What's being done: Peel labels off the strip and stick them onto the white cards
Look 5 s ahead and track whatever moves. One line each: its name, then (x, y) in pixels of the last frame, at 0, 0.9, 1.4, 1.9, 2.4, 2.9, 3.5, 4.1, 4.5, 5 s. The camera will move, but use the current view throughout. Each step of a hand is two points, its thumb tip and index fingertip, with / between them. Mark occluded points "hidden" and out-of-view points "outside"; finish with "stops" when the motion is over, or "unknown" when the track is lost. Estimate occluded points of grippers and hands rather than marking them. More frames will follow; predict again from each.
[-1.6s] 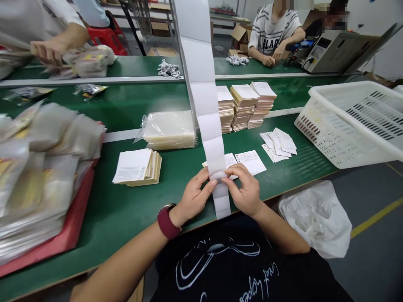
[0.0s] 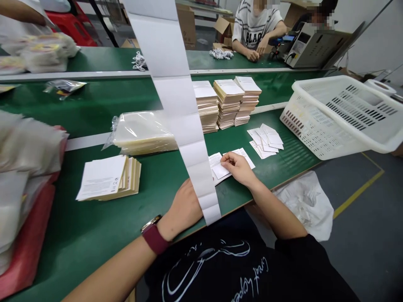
long white label strip: (179, 109) (179, 109) (179, 109) (179, 109) (179, 109) (179, 109) (185, 110) (183, 117) (183, 115) (184, 107)
white label: hidden hidden hidden hidden hidden hidden (207, 197) (204, 194) (202, 196) (227, 170)
white printed card: (217, 166) (218, 166) (225, 165) (247, 162) (250, 157) (243, 159) stops
left hand: (212, 194)/(219, 183) (213, 195)/(221, 180) (213, 195)/(221, 180) (213, 195)/(220, 180) (212, 196)/(219, 178) (212, 195)/(218, 183) (208, 192)/(211, 197) (207, 190)/(210, 194) (205, 190)/(209, 195) (208, 194)/(211, 180)
right hand: (222, 164)/(222, 164) (222, 163)/(224, 169) (230, 160)/(226, 149) (251, 157)/(251, 157) (249, 154)/(248, 150) (250, 154)/(251, 151) (212, 196)/(213, 194) (210, 198)/(210, 198) (210, 197)/(208, 202) (232, 166)/(233, 168)

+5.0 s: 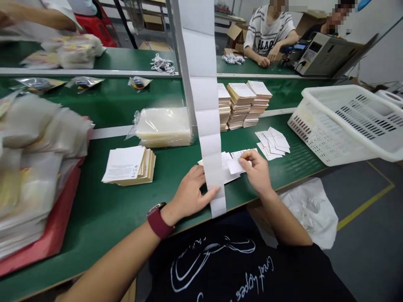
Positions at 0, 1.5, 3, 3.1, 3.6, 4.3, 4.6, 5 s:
long white label strip: (206, 105) (197, 98) (209, 94) stops
white label: (236, 166) (228, 171) hidden hidden hidden hidden hidden hidden
white label: hidden hidden (251, 161) (237, 158) (227, 168) (227, 170) hidden hidden
white printed card: (227, 169) (225, 164) (251, 158) (251, 158) (251, 158) (251, 158) hidden hidden
white printed card: hidden hidden (230, 165) (230, 165) (230, 165) (226, 163) (237, 157) (251, 157)
left hand: (218, 186)/(220, 175) (225, 204)/(227, 177) (196, 142)/(204, 153) (208, 166)/(210, 165) (218, 186)/(228, 176) (219, 187)/(227, 175) (220, 188)/(228, 175) (199, 127)/(210, 132)
right hand: (241, 162)/(242, 165) (229, 164)/(234, 168) (258, 163)/(255, 165) (246, 154)/(246, 156) (230, 162)/(230, 164) (229, 161)/(233, 164) (245, 155)/(241, 157) (234, 142)/(236, 134)

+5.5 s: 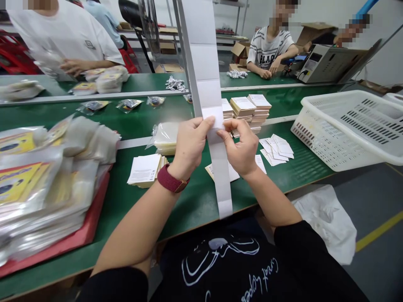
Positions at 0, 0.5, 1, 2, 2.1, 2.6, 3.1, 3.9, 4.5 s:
long white label strip: (212, 105) (204, 110) (209, 114) (209, 114) (209, 114) (209, 114) (209, 114) (212, 107) (210, 101)
white label: (213, 117) (230, 180) (228, 172) (226, 171) (227, 172) hidden hidden hidden hidden
white label: hidden hidden hidden hidden hidden hidden hidden (206, 53) (196, 20)
white printed card: (232, 171) (232, 171) (232, 171) (232, 171) (232, 171) (229, 166) (242, 160) (253, 165) (253, 165)
left hand: (220, 114)/(208, 132) (194, 118)/(205, 133) (222, 190)/(229, 182) (221, 190)/(230, 179) (221, 190)/(230, 180) (222, 191)/(230, 179) (223, 191)/(231, 179) (211, 75)/(211, 63) (201, 34)/(202, 21)
right hand: (222, 130)/(222, 129) (229, 171)/(232, 175) (232, 167)/(231, 168) (231, 166)/(231, 168) (231, 167)/(229, 169) (227, 166)/(234, 168) (246, 158)/(245, 162) (217, 63)/(215, 38) (203, 26)/(203, 8)

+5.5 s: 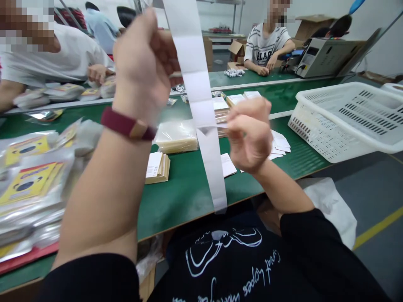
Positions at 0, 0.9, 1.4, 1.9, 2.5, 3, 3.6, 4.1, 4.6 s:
long white label strip: (201, 105) (201, 105) (201, 105) (201, 105) (205, 110) (203, 111) (204, 114) stops
white label: (215, 127) (225, 167) hidden hidden hidden hidden hidden hidden hidden
white label: hidden hidden hidden hidden (205, 109) (200, 98) (233, 155) (224, 167) hidden
white printed card: (227, 165) (227, 165) (224, 163) (234, 158) (250, 160) stops
left hand: (153, 19)/(186, 46) (219, 184)/(226, 173) (220, 184)/(227, 172) (222, 184)/(226, 172) (199, 98)/(203, 106) (208, 94)/(203, 102) (208, 154)/(209, 155) (218, 181)/(223, 172) (218, 182)/(224, 173)
right hand: (229, 126)/(216, 124) (229, 163)/(228, 164) (226, 161)/(232, 163) (240, 157)/(239, 160) (217, 115)/(218, 106) (210, 106)/(207, 107) (237, 152)/(237, 153) (227, 162)/(227, 163) (228, 162)/(230, 161)

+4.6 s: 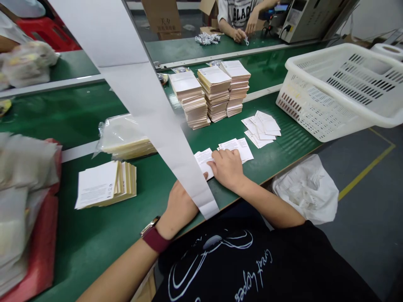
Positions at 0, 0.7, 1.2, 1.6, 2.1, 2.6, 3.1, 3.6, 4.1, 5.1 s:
long white label strip: (147, 105) (147, 105) (147, 105) (124, 72) (145, 83) (145, 89) (145, 89) (145, 89) (145, 89) (122, 69)
white label: hidden hidden hidden outside (97, 22) (215, 156) (211, 166) hidden hidden hidden
white printed card: (204, 162) (211, 160) (236, 151) (236, 151) (236, 151) (236, 151) (236, 151) (236, 151) hidden hidden
white printed card: hidden hidden (209, 165) (209, 165) (209, 165) (209, 165) (209, 165) (209, 165) (210, 161) (234, 154)
left hand: (202, 187)/(208, 175) (207, 191)/(210, 174) (150, 135)/(171, 136) outside outside unknown
right hand: (211, 159)/(214, 158) (218, 154)/(219, 160) (210, 121)/(214, 109) outside (123, 63)/(124, 68) (220, 146)/(222, 148) (214, 159)/(215, 162) (214, 159)/(214, 159) (215, 156)/(218, 161) unknown

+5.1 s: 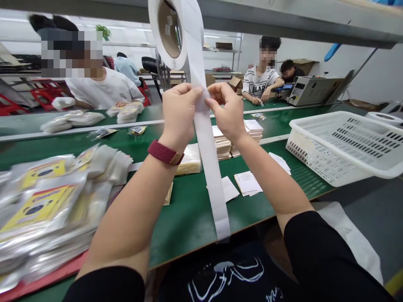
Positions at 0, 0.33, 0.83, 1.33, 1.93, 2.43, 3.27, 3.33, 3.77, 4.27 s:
long white label strip: (204, 130) (209, 131) (209, 140) (209, 140) (209, 140) (209, 140) (209, 140) (217, 147) (206, 152) (207, 160)
white label: (200, 95) (203, 96) (233, 179) (228, 189) hidden hidden hidden hidden hidden hidden
white printed card: (229, 189) (229, 189) (229, 189) (229, 189) (229, 189) (230, 186) (251, 181) (251, 184) stops
left hand: (205, 78)/(200, 92) (207, 90)/(198, 94) (213, 177)/(211, 177) (222, 206)/(227, 197) (222, 208)/(227, 194) (224, 209)/(231, 195) (219, 201)/(224, 200) (221, 205)/(225, 210) (221, 191)/(217, 200) (230, 202)/(227, 210)
right hand: (206, 95)/(204, 92) (206, 105)/(201, 111) (238, 174)/(237, 176) (231, 185)/(231, 186) (232, 180)/(235, 180) (232, 182)/(235, 188) (249, 184)/(254, 185) (243, 192)/(247, 193) (223, 219)/(224, 202) (229, 213)/(225, 210)

